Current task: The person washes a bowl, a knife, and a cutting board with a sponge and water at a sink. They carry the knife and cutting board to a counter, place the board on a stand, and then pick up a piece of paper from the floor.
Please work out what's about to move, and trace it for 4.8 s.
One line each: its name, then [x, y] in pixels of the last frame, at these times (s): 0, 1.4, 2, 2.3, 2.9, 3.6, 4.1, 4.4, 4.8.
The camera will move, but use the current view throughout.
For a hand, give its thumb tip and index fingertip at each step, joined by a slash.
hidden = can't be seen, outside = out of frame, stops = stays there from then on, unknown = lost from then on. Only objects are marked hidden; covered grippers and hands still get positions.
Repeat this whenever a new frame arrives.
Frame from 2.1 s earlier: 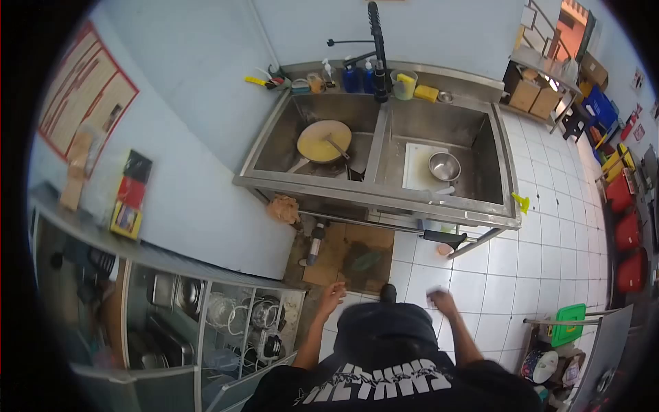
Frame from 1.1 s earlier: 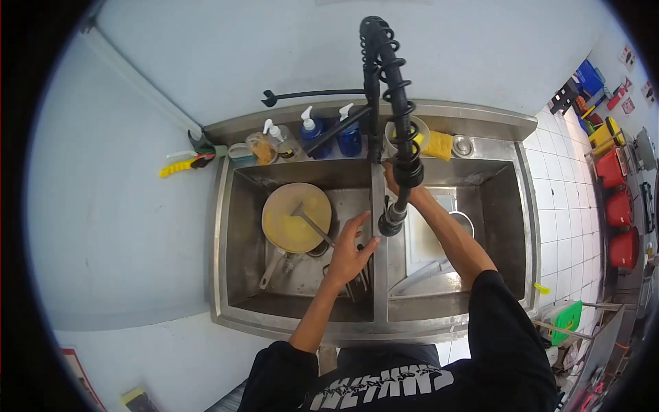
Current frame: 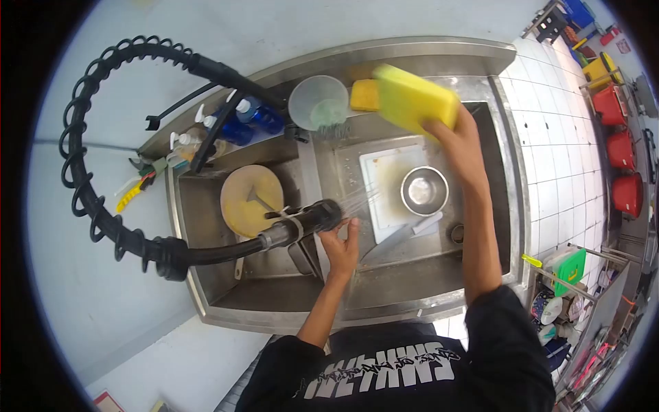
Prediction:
stainless steel bowl: [424, 191] [339, 215] [335, 225] [325, 245] [348, 245] [359, 230] [361, 240] [348, 235] [351, 222]
bright yellow sponge: [416, 101] [308, 241] [319, 251] [323, 222] [355, 206] [355, 270] [370, 279] [388, 245] [407, 203]
black spring faucet sprayer: [293, 229] [265, 233] stops
left hand: [355, 220]/[324, 207] [315, 252]/[304, 237] [308, 258]/[301, 242] [303, 263]/[297, 248] [317, 260]/[313, 246] [352, 250]/[362, 249] [341, 247]/[333, 240] [319, 245]/[308, 236] [314, 227]/[305, 214]
right hand: [427, 123]/[427, 103] [307, 235]/[309, 222] [308, 250]/[311, 238] [327, 234]/[326, 228] [359, 224]/[355, 212] [356, 291]/[355, 282] [381, 261]/[369, 249] [376, 255]/[396, 237] [396, 215]/[414, 196]

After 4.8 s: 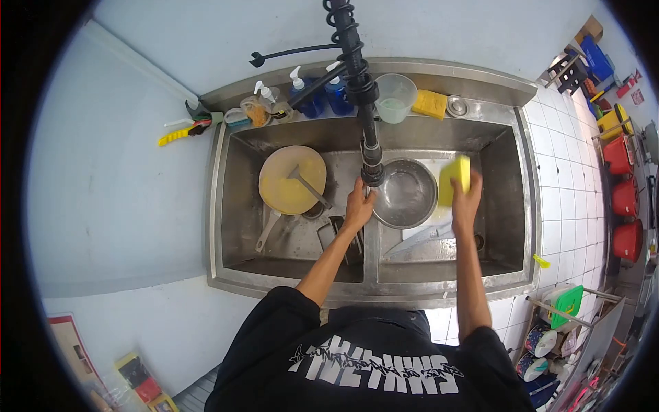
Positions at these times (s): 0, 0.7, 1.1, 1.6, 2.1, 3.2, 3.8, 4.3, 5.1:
stainless steel bowl: [404, 193] [409, 180] [404, 188] [402, 172] [342, 195] [419, 179] [418, 208] [361, 189] [411, 195]
bright yellow sponge: [454, 179] [394, 96] stops
left hand: [374, 189]/[368, 177] [387, 190]/[380, 178] [380, 195]/[372, 180] [378, 189]/[369, 173] [334, 222]/[312, 202] [384, 190]/[385, 186] [381, 199]/[396, 203] [330, 187]/[343, 182] [372, 186]/[380, 184]
right hand: [453, 177]/[464, 168] [431, 177]/[431, 172] [429, 181]/[431, 174] [420, 183]/[423, 186] [361, 197]/[365, 190] [426, 209]/[441, 188] [442, 212]/[444, 195] [395, 201]/[391, 174] [440, 195]/[428, 190]

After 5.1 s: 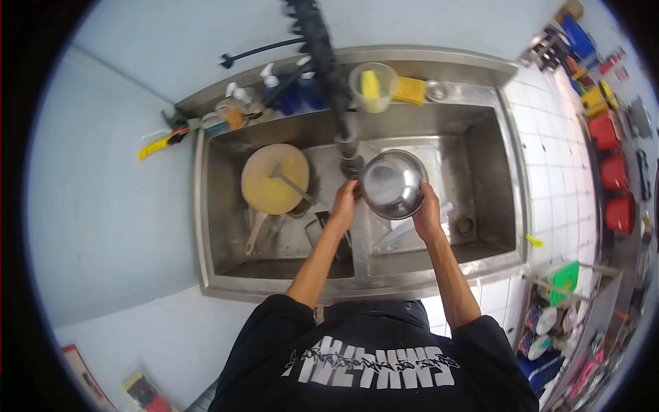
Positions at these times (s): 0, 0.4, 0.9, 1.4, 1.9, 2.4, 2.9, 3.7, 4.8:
stainless steel bowl: [394, 184] [505, 232] [527, 254] [529, 250] [503, 241] [335, 197] [293, 216] [205, 274] [204, 275]
left hand: [354, 179]/[362, 176] [377, 201]/[380, 196] [397, 217]/[400, 214] [398, 217]/[401, 216] [391, 215]/[395, 216] [319, 219]/[301, 199] [276, 246]/[275, 245] [215, 287]/[217, 291] [345, 267]/[342, 262]
right hand: [424, 182]/[412, 178] [496, 254]/[496, 249] [510, 276]/[509, 272] [508, 272]/[517, 264] [492, 267]/[490, 263] [367, 225]/[355, 211] [374, 208]/[368, 199] [416, 217]/[414, 205] [427, 208]/[437, 215]

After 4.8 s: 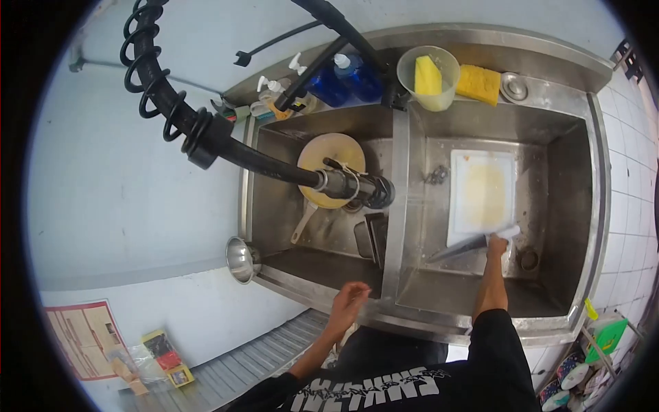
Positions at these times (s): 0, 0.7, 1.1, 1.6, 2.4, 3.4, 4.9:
bright yellow sponge: [427, 77] [427, 77] [426, 77] [459, 88] [421, 173] [387, 211] [413, 181]
white-handled knife: [476, 243] [426, 227] [400, 212] [415, 182] [399, 214] [416, 185] [418, 178]
left hand: [364, 293]/[363, 286] [406, 247]/[420, 246] [383, 234]/[389, 230] [394, 209]/[398, 213] [385, 241]/[384, 237] [386, 231]/[390, 223] [368, 213]/[377, 223]
right hand: [492, 229]/[501, 239] [412, 282]/[401, 268] [416, 69]/[427, 58] [439, 93]/[447, 67] [412, 201]/[410, 190] [395, 220]/[389, 211] [409, 203]/[405, 195]

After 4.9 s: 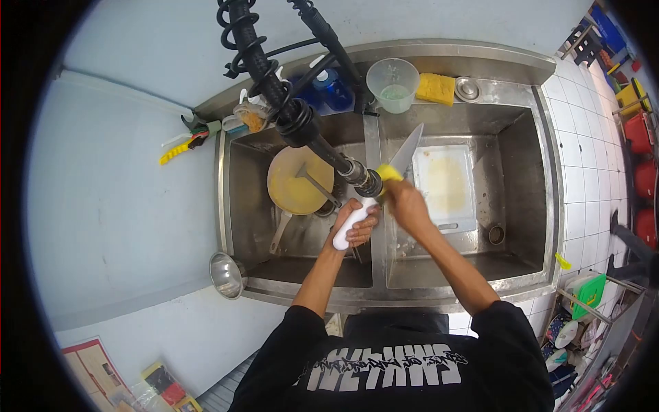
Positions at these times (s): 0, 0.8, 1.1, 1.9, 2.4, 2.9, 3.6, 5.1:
bright yellow sponge: [389, 175] [460, 138] [422, 174] [373, 221] [414, 213] [473, 222] [471, 221] [479, 233]
white-handled knife: [391, 173] [380, 190] [395, 169] [394, 171] [386, 172] [387, 172] [374, 225] [355, 271]
left hand: [359, 204]/[368, 212] [354, 203]/[363, 219] [381, 173]/[392, 191] [383, 177]/[394, 185] [375, 174]/[383, 192] [369, 176]/[375, 196] [375, 249]/[377, 260] [335, 302]/[326, 292]
right hand: [392, 192]/[388, 186] [460, 137]/[462, 132] [431, 174]/[432, 163] [388, 224]/[382, 212] [431, 207]/[428, 202] [485, 223]/[484, 216] [483, 222]/[482, 214] [492, 234]/[493, 225]

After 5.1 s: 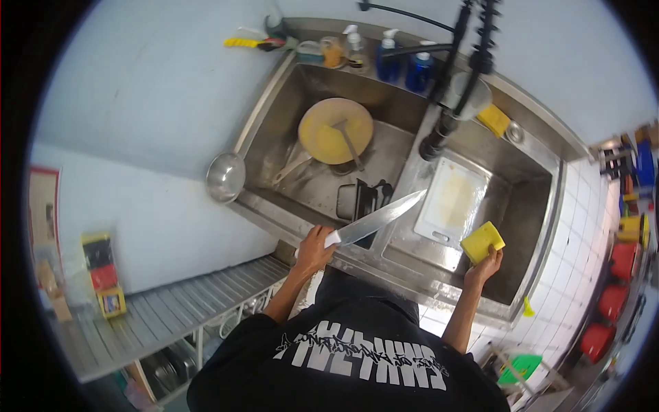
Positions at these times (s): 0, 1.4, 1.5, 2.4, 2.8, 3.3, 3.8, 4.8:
bright yellow sponge: [482, 242] [460, 274] [461, 275] [459, 274] [460, 275] [484, 291] [472, 283] [487, 186]
white-handled knife: [362, 227] [525, 277] [524, 277] [519, 272] [522, 285] [526, 280] stops
white cutting board: [452, 203] [452, 203] [452, 203] [452, 203] [452, 203] [452, 203] [453, 198] [430, 210]
black spring faucet sprayer: [444, 126] [444, 126] [444, 126] [444, 126] [444, 126] [444, 126] [444, 126] [463, 138]
left hand: [335, 245]/[332, 231] [506, 317]/[520, 302] [508, 315]/[519, 301] [512, 323]/[523, 305] [515, 331]/[520, 315] [430, 232]/[421, 222] [431, 225]/[416, 206] [421, 181]/[416, 174]
right hand: [492, 247]/[494, 241] [454, 285]/[463, 280] [454, 286]/[463, 281] [453, 282]/[461, 278] [459, 282]/[464, 278] [489, 300]/[491, 298] [479, 292]/[481, 289] [486, 151]/[491, 145]

